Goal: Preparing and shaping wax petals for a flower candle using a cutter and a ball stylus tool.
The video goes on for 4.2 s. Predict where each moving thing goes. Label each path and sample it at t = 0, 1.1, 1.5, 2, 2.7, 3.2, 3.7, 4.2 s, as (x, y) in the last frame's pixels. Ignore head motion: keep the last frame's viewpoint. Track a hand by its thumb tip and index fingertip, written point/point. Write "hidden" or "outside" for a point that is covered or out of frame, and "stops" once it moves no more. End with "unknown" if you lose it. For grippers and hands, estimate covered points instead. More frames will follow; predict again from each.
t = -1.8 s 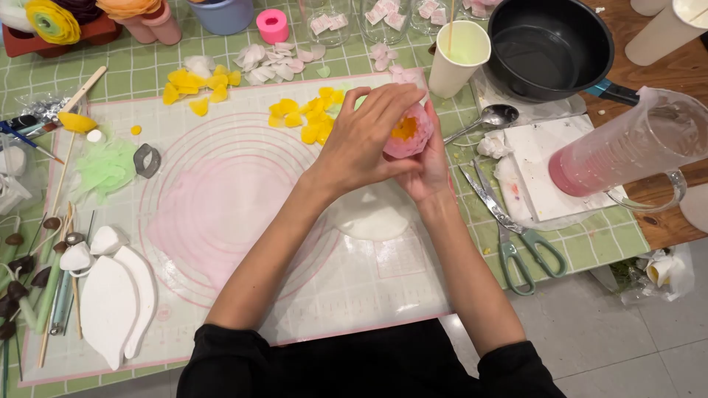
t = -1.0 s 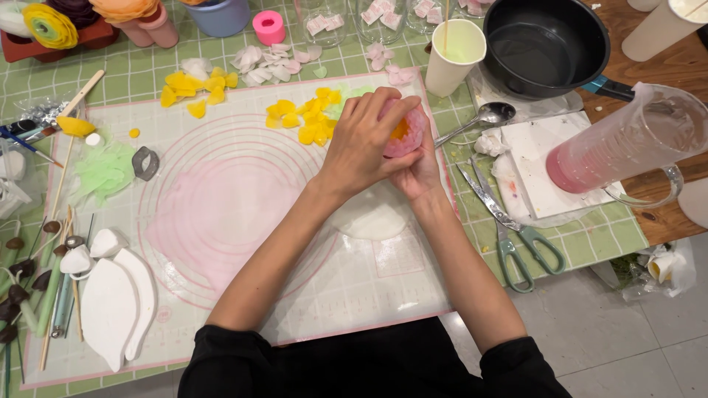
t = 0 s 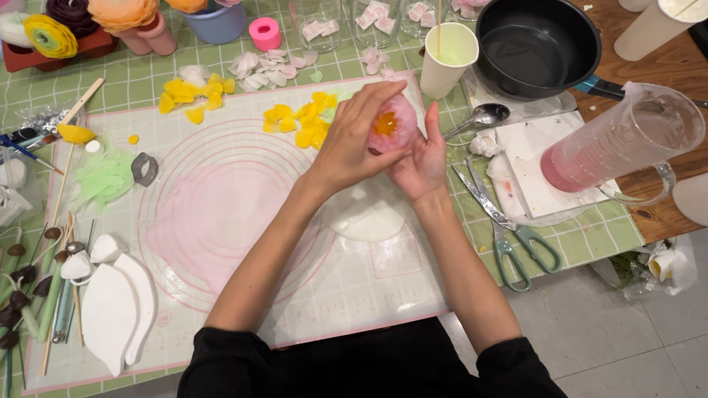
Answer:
pink wax flower with yellow center: (392, 124) (390, 120) (395, 119) (341, 124) (104, 117) (114, 113) stops
left hand: (402, 157)/(399, 82) (409, 145)/(393, 77) (408, 169)/(394, 77) (360, 154)/(330, 87) (134, 121)/(82, 103) (146, 117)/(88, 104) (153, 139)/(88, 90) (105, 137)/(46, 109)
right hand: (434, 105)/(386, 96) (420, 107)/(403, 91) (425, 105)/(392, 93) (390, 112)/(334, 118) (366, 119)/(344, 119) (362, 117)/(341, 118) (362, 115)/(339, 116) (370, 113)/(355, 116)

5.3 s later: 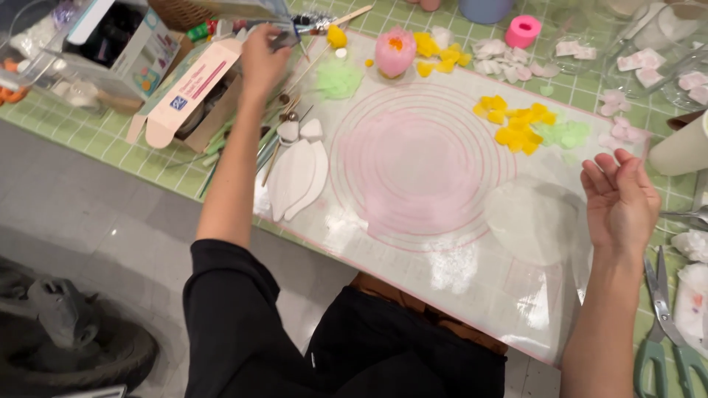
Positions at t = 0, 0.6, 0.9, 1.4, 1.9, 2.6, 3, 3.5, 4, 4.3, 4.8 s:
pink cardboard mold set box: (197, 97) (197, 97) (197, 97) (197, 97) (197, 97) (197, 97) (168, 76) (171, 77) (175, 94) (179, 90) (190, 95)
left hand: (288, 50)/(279, 31) (259, 38)/(249, 20) (255, 39)/(247, 20) (251, 38)/(242, 18) (247, 36)/(240, 17) (242, 24)/(233, 6) (241, 24)/(233, 7) (251, 25)/(246, 15) (190, 19)/(199, 5) (266, 42)/(255, 38) (234, 28)/(223, 39)
right hand: (635, 161)/(620, 155) (637, 159)/(623, 162) (638, 155)/(626, 153) (643, 154)/(631, 154) (625, 160)/(630, 166) (652, 171)/(686, 149) (652, 165)/(654, 155) (641, 174)/(640, 163) (646, 178)/(635, 169) (641, 175)/(630, 165) (647, 176)/(627, 177)

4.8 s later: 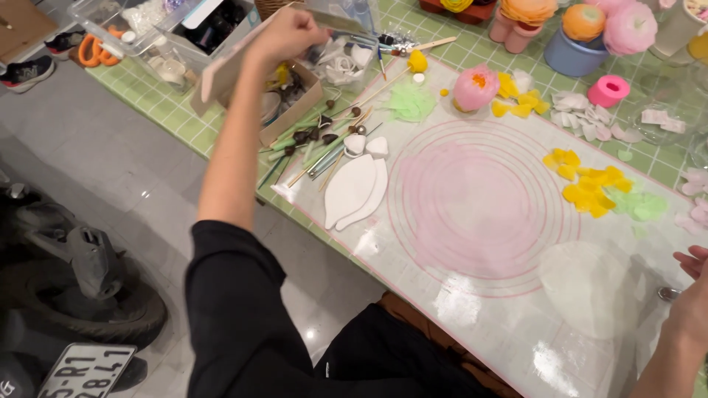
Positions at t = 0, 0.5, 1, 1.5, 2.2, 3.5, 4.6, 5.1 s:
leaf-shaped metal cutter: hidden hidden hidden (288, 75) (501, 324) (537, 362) stops
pink cardboard mold set box: (265, 83) (252, 87) (255, 89) (253, 109) (342, 112) stops
left hand: (326, 30)/(312, 37) (270, 86)/(259, 60) (288, 86)/(283, 74) (283, 61)/(284, 66) (486, 359)/(525, 351) (587, 242)/(602, 234) (592, 239)/(604, 228) (588, 247)/(609, 238)
right hand: outside/(688, 261) (690, 270)/(669, 257) (691, 272)/(687, 257) (688, 275)/(666, 269) outside (698, 365)/(693, 351) stops

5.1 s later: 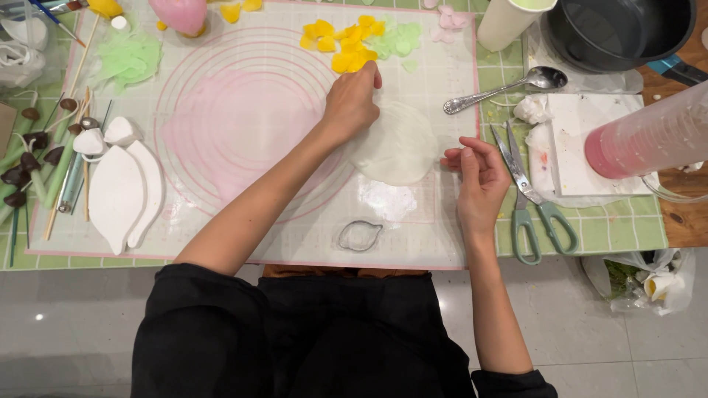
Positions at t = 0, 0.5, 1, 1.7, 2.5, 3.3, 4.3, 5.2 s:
round pale translucent wax sheet: (393, 144) (392, 144) (399, 146) (390, 148) (367, 124) (361, 102) (392, 110) (446, 88)
left hand: (365, 103)/(373, 84) (375, 107)/(377, 97) (392, 122)/(393, 115) (376, 128)/(379, 125) (360, 98)/(356, 92) (363, 73)/(360, 68) (393, 100)/(398, 81) (439, 103)/(430, 55)
right hand: (467, 149)/(462, 140) (465, 150)/(459, 141) (469, 106)/(456, 94) (467, 176)/(428, 151) (402, 167)/(402, 125) (369, 152)/(378, 147) (412, 137)/(416, 137) (477, 87)/(467, 58)

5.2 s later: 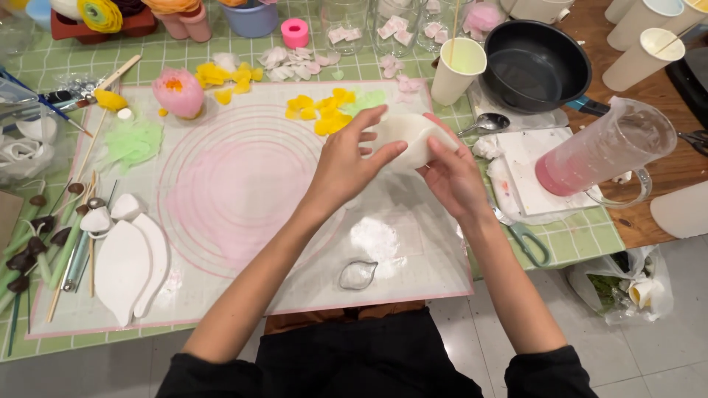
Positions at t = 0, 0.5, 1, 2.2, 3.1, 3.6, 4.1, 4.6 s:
round pale translucent wax sheet: (409, 140) (393, 152) (408, 152) hidden hidden hidden hidden hidden
crumpled white tissue: (487, 147) (487, 147) (487, 147) (487, 147) (485, 155) (480, 157) (482, 154) (477, 157)
left hand: (405, 154)/(392, 118) (391, 146)/(388, 122) (400, 154)/(405, 127) (341, 150)/(347, 137) (338, 218)/(346, 202) (344, 230)/(346, 211) (341, 227)/(343, 196) (340, 224)/(345, 200)
right hand: (434, 138)/(422, 116) (411, 156)/(412, 127) (423, 145)/(422, 125) (478, 53)/(494, 35) (486, 157)/(488, 154) (486, 160)/(489, 157) (483, 164)/(489, 137) (485, 145)/(490, 132)

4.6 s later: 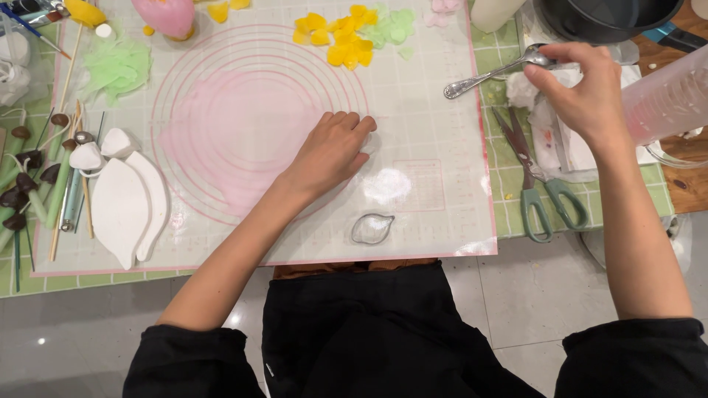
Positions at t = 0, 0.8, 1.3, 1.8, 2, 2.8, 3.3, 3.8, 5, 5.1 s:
crumpled white tissue: (524, 88) (468, 102) hidden hidden hidden hidden (480, 103) stops
left hand: (363, 158)/(369, 131) (346, 154)/(366, 129) (267, 147)/(257, 121) (38, 228)/(15, 217) (52, 230)/(26, 214) (41, 243)/(17, 229) (37, 230)/(29, 210) (15, 213)/(2, 195) (311, 130)/(304, 110) (313, 133)/(309, 116)
right hand: (537, 74)/(545, 58) (489, 94)/(489, 85) (412, 130)/(411, 120) (420, 123)/(422, 115) (434, 116)/(435, 105) (470, 110)/(472, 101) (450, 104)/(453, 96) (451, 106)/(453, 100) (418, 184)/(411, 171) (416, 183)/(409, 170)

